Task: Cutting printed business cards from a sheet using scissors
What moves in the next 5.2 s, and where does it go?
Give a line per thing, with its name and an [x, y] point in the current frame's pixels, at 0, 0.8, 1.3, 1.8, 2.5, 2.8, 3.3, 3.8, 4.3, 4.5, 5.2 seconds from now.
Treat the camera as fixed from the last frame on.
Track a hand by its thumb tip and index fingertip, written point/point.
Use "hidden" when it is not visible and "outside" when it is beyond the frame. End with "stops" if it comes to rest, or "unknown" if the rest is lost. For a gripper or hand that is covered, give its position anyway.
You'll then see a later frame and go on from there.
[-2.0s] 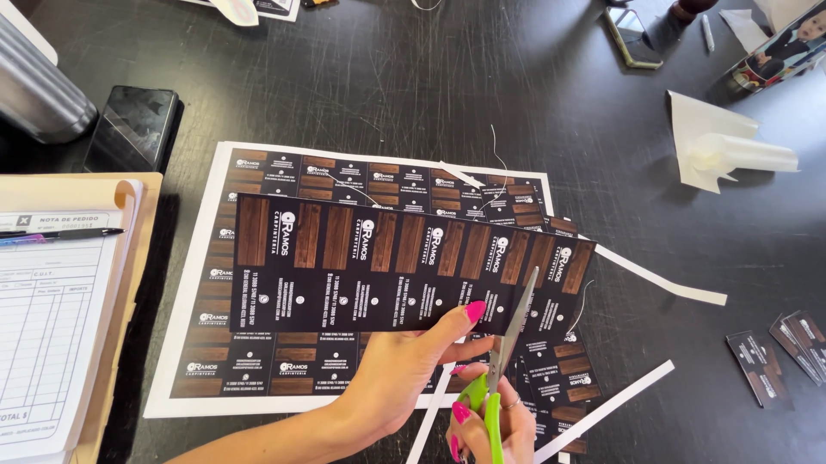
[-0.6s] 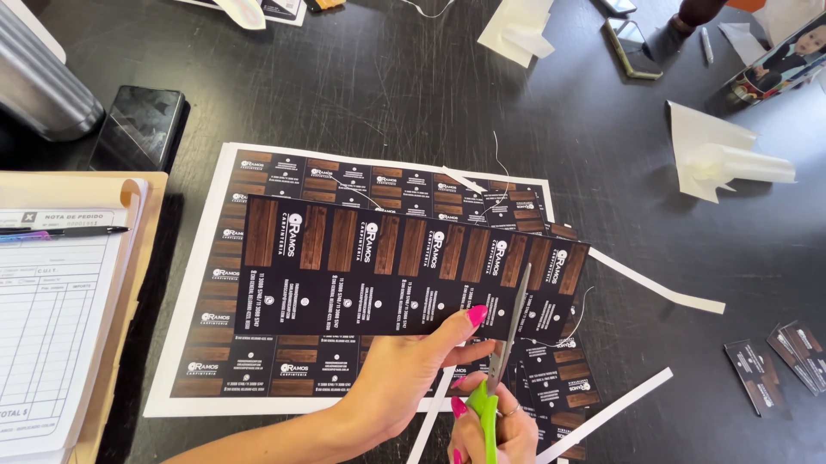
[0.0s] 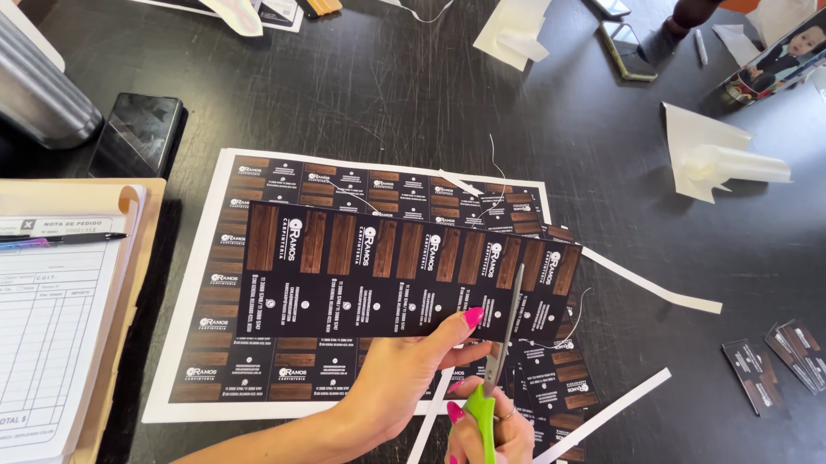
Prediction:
green-handled scissors: [492, 374] [513, 376] [511, 376] [508, 375] [581, 355] [574, 360] [477, 367] stops
strip of printed business cards: [408, 277] [427, 298] [427, 299] [429, 302] [411, 295] [419, 269] [424, 270] [424, 271] stops
left hand: [480, 316]/[486, 331] [489, 344]/[491, 359] [492, 345]/[479, 372] [490, 344]/[487, 366] [498, 341]/[448, 369] [472, 304]/[467, 324] [470, 307]/[441, 333] [470, 312]/[465, 334] [469, 314]/[469, 331] stops
right hand: [458, 420]/[452, 398] [471, 398]/[468, 381] [470, 402]/[465, 387] [472, 405]/[462, 393] [511, 359]/[543, 334] [560, 358]/[531, 350] [436, 417]/[439, 376] [437, 410]/[441, 373] [441, 402]/[441, 374] [438, 401]/[440, 377] [437, 397]/[439, 386]

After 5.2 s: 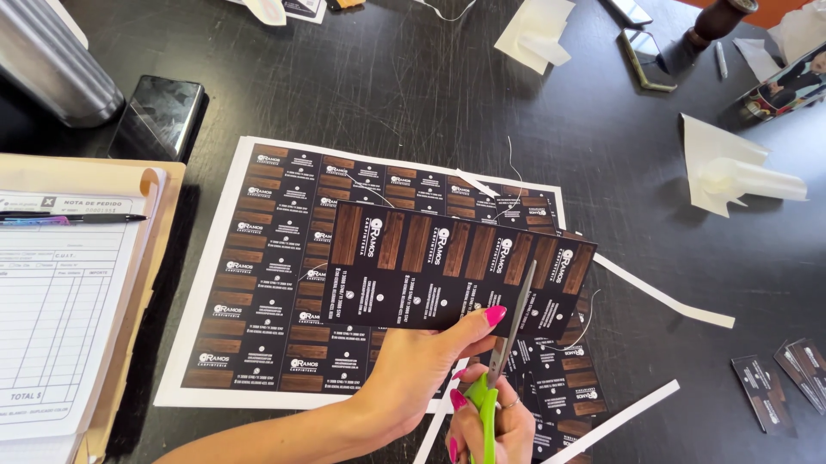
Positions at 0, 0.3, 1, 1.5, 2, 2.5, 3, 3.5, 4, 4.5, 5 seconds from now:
green-handled scissors: [494, 370] [496, 370] [510, 374] [508, 371] [507, 366] [659, 334] [487, 365] [488, 357] [490, 358] stops
strip of printed business cards: [457, 271] [457, 272] [468, 291] [468, 291] [445, 288] [511, 294] [480, 258] [483, 258] [486, 261] stops
left hand: [499, 315]/[493, 333] [502, 318]/[490, 333] [511, 339]/[500, 369] [512, 340]/[492, 374] [509, 335]/[480, 354] [517, 333]/[507, 354] [481, 293]/[488, 305] [485, 293]/[477, 305] [491, 296]/[465, 323] [492, 305]/[474, 335] [492, 302]/[462, 328]
right hand: [453, 393]/[456, 383] [454, 392]/[456, 384] [470, 397]/[475, 367] [469, 400]/[465, 373] [466, 396]/[456, 371] [581, 331]/[620, 313] [456, 403]/[446, 372] [451, 394]/[450, 361] [452, 395]/[452, 365] [455, 396]/[454, 376] [454, 391]/[453, 377]

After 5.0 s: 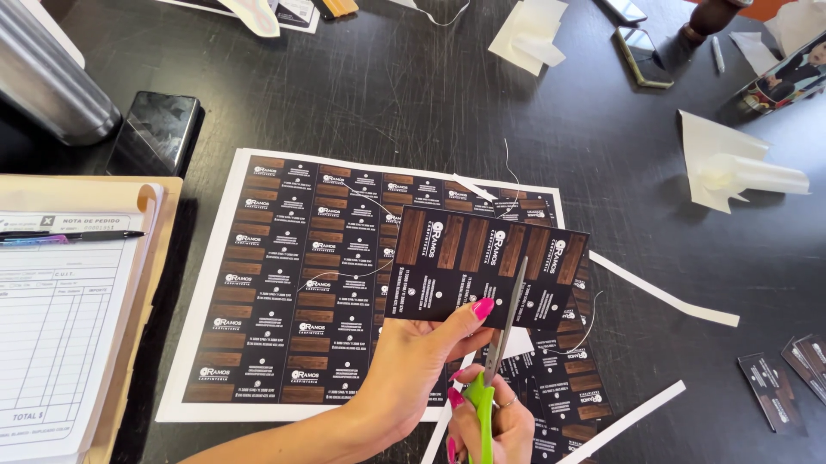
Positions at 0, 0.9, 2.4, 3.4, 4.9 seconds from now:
green-handled scissors: [492, 367] [512, 363] [506, 354] [491, 364] [492, 361]
strip of printed business cards: [485, 269] [501, 292] [470, 290] [504, 272] [510, 279]
left hand: [488, 307]/[459, 333] [502, 330]/[473, 366] [497, 329]/[491, 345] [478, 299]/[452, 321] [483, 306]/[438, 331]
right hand: [454, 396]/[453, 381] [473, 384]/[473, 366] [468, 376]/[459, 374] [453, 408]/[455, 369] [452, 394]/[456, 371]

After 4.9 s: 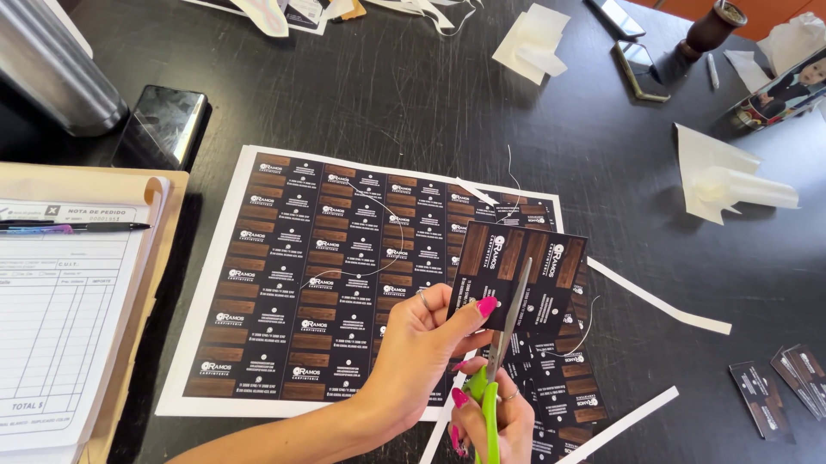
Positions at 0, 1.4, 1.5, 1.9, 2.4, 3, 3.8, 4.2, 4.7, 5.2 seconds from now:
green-handled scissors: [494, 361] [500, 357] [500, 357] [504, 360] [499, 359] [578, 381] [555, 380] [505, 380] stops
strip of printed business cards: [518, 280] [519, 287] [519, 289] [522, 295] [491, 294] [514, 318] [482, 312] [471, 308] [466, 304] [464, 305]
left hand: [490, 305]/[446, 328] [496, 315]/[460, 334] [496, 315]/[453, 338] [497, 322]/[461, 344] [496, 321]/[445, 338] [507, 344]/[493, 343] [513, 332]/[508, 323] [501, 321]/[479, 316] [500, 317]/[491, 320] [500, 316]/[498, 323]
right hand: [454, 393]/[458, 371] [461, 387]/[462, 363] [458, 385]/[460, 361] [466, 389]/[465, 372] [460, 379]/[458, 379] [534, 398]/[534, 370] [540, 383]/[511, 368] [467, 419]/[472, 378] [464, 414]/[472, 380] [467, 420]/[472, 387]

